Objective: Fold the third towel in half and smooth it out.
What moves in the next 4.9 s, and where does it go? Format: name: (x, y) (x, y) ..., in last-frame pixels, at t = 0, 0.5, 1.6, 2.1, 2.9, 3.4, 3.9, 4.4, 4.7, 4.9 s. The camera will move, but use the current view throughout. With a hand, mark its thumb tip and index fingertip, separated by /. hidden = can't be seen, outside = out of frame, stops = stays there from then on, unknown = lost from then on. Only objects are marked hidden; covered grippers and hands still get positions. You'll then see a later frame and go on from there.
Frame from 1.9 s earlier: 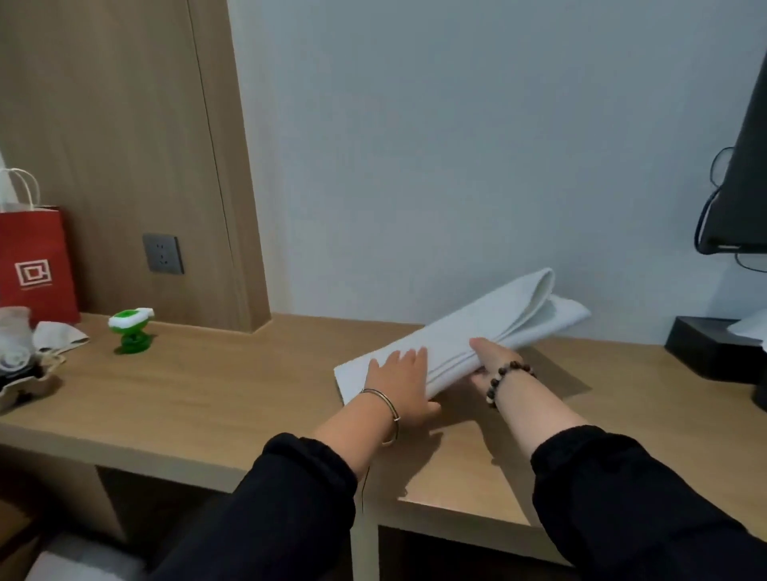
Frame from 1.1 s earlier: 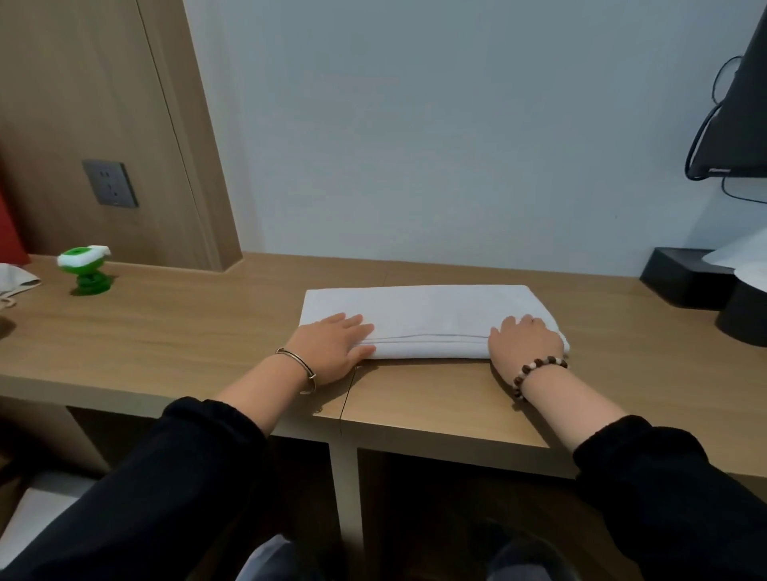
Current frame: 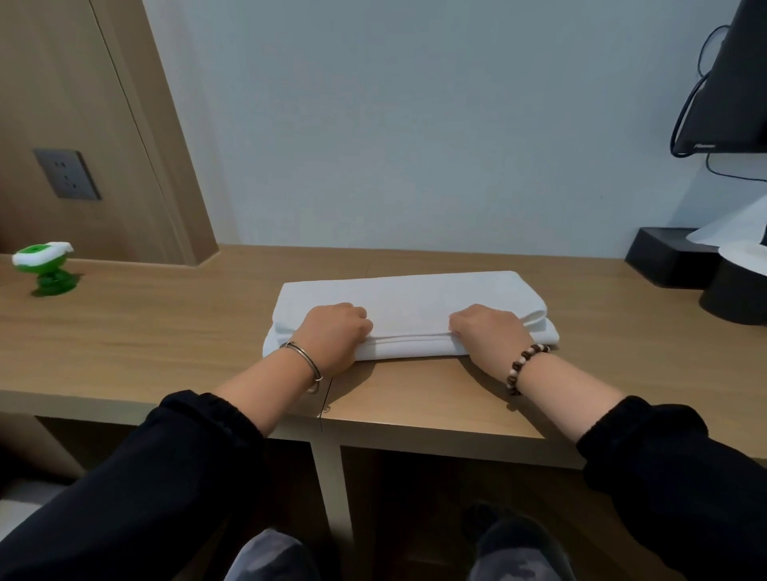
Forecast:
left hand: (350, 330)/(354, 336) (368, 331)/(352, 335) (347, 315)/(352, 319) (346, 335)/(353, 336) (294, 349)/(293, 348) (286, 362)/(280, 354) (284, 343)/(286, 349) (392, 322)/(392, 298) stops
right hand: (467, 326)/(459, 330) (516, 322)/(511, 328) (472, 333)/(471, 334) (488, 349)/(470, 344) (368, 354)/(376, 347) (378, 347)/(382, 348) (397, 347)/(376, 348) (470, 313)/(447, 312) (526, 309)/(549, 339) (531, 321)/(540, 337)

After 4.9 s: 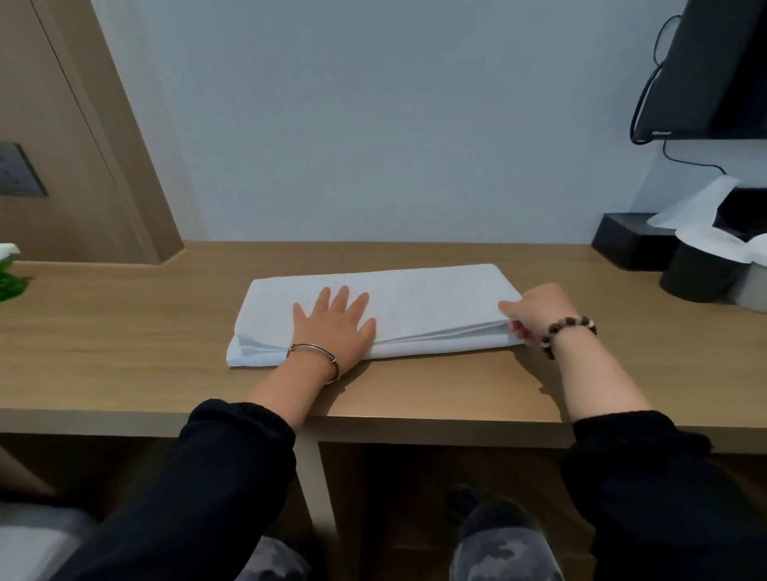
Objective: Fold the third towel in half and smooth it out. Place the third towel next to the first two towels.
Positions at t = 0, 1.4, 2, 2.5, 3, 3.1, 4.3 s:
folded white towel: (381, 311) (387, 315) (382, 314) (381, 306) (195, 253) (162, 261) hidden
left hand: (368, 315)/(364, 287) (339, 301)/(330, 278) (347, 353)/(348, 307) (327, 331)/(341, 309) (139, 234)/(164, 223) (49, 195)/(84, 156) unknown
right hand: (505, 307)/(513, 323) (437, 292)/(441, 272) (401, 327)/(397, 297) (416, 348)/(387, 299) (233, 254)/(239, 255) (156, 237)/(168, 236) outside

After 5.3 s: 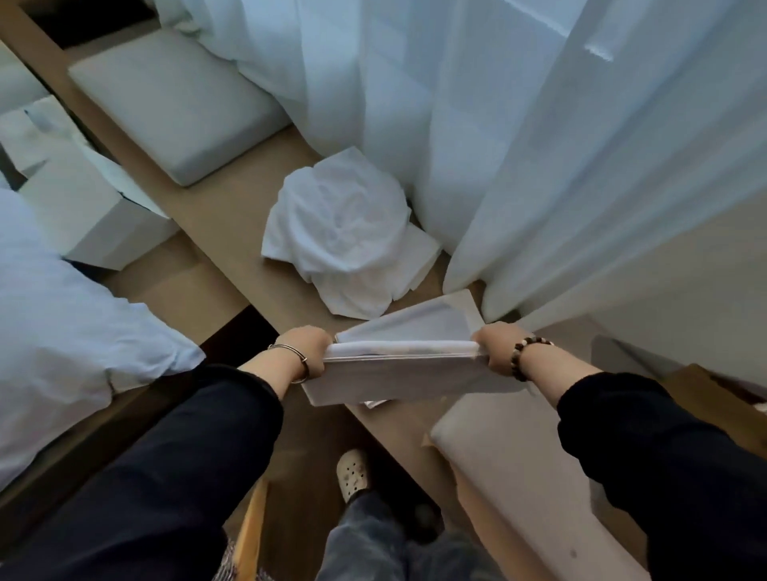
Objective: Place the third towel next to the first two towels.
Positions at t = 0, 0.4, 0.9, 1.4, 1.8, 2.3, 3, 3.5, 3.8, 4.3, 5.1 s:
folded white towel: (407, 365) (417, 330) (418, 342) (419, 343) (419, 346) (420, 346) (421, 348) (418, 345) (420, 345) (419, 343) (425, 341)
left hand: (316, 358)/(323, 357) (339, 339)/(349, 324) (348, 407)/(370, 379) (375, 394)/(387, 365) (356, 329)/(356, 338) (366, 331)/(352, 334) (378, 327)/(363, 336) (382, 324)/(375, 319) (381, 323)/(374, 327) (367, 332)/(359, 335) (395, 338)/(388, 318)
right hand: (489, 353)/(480, 355) (486, 302)/(477, 292) (490, 345)/(480, 338) (487, 346)/(481, 339) (448, 297)/(448, 300) (426, 303)/(439, 303) (435, 307)/(433, 307) (423, 297)/(440, 305) (431, 296)/(442, 306) (433, 294)/(441, 305) (418, 328)/(415, 309)

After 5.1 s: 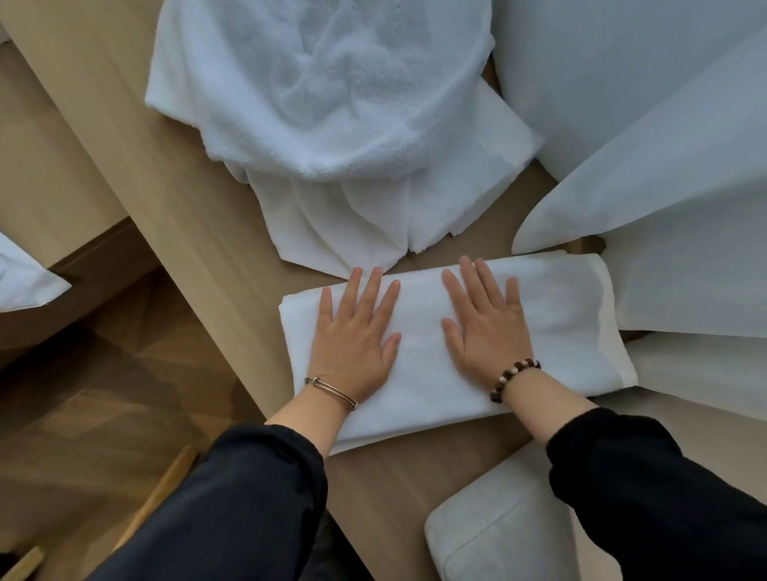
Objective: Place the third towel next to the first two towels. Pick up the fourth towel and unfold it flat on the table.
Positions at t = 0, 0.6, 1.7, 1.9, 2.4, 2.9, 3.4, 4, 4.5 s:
folded white towel: (453, 345) (455, 348) (437, 344) stops
large crumpled white towel: (342, 110) (342, 110) (342, 110) (342, 110) (359, 127) (353, 118) outside hidden hidden
left hand: (394, 332)/(388, 286) (377, 368)/(365, 317) (340, 114)/outside outside (267, 60)/outside (245, 30)/outside unknown
right hand: (446, 318)/(447, 275) (445, 342)/(447, 293) (456, 94)/outside (384, 10)/outside (333, 91)/(442, 65) (350, 72)/(422, 48) unknown

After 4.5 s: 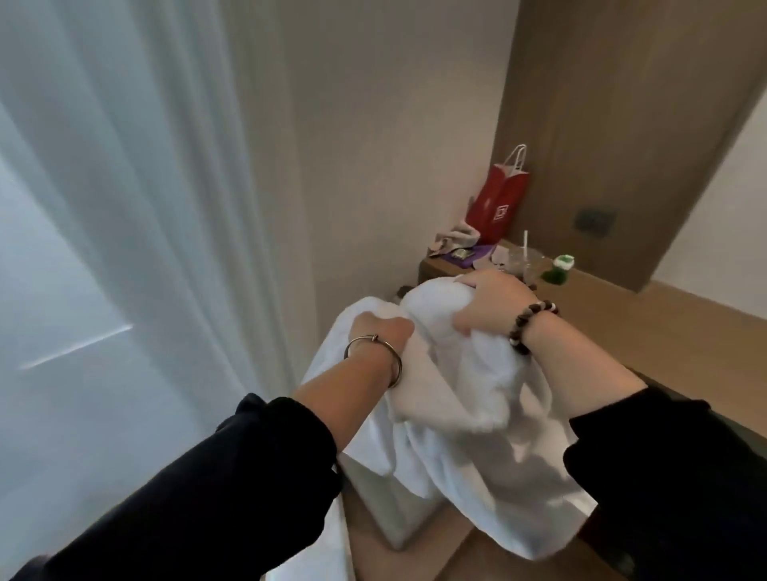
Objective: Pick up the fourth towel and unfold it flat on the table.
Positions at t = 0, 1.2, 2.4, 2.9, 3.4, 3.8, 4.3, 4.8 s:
large crumpled white towel: (449, 401) outside (720, 379) (748, 369) outside outside outside outside
left hand: (402, 325)/(393, 323) outside outside (766, 345)/outside outside/(757, 361) (707, 393)/(712, 387) outside outside
right hand: (457, 326)/(447, 302) outside outside outside outside outside outside outside

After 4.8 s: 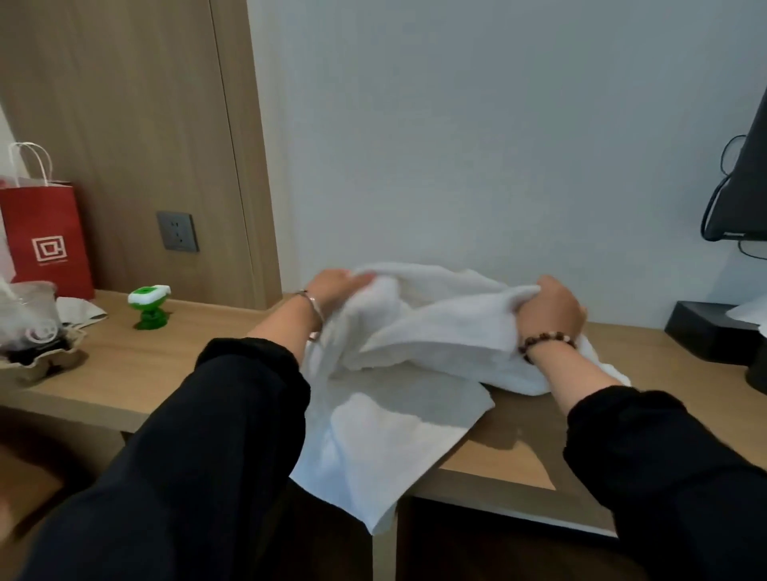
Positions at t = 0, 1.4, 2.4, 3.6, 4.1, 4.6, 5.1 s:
large crumpled white towel: (425, 353) (415, 374) (434, 366) (402, 368) (389, 396) (374, 396) (406, 399)
left hand: (372, 271)/(366, 290) (333, 344)/(319, 311) (387, 350)/(397, 299) (334, 403)/(341, 404) (442, 389)/(434, 359) (444, 394)/(438, 367) (442, 394)/(442, 378)
right hand: (545, 299)/(534, 304) (537, 306)/(551, 318) (416, 418)/(426, 332) (515, 328)/(508, 324) (489, 356)/(499, 322) (506, 293)/(507, 302) (470, 370)/(474, 364)

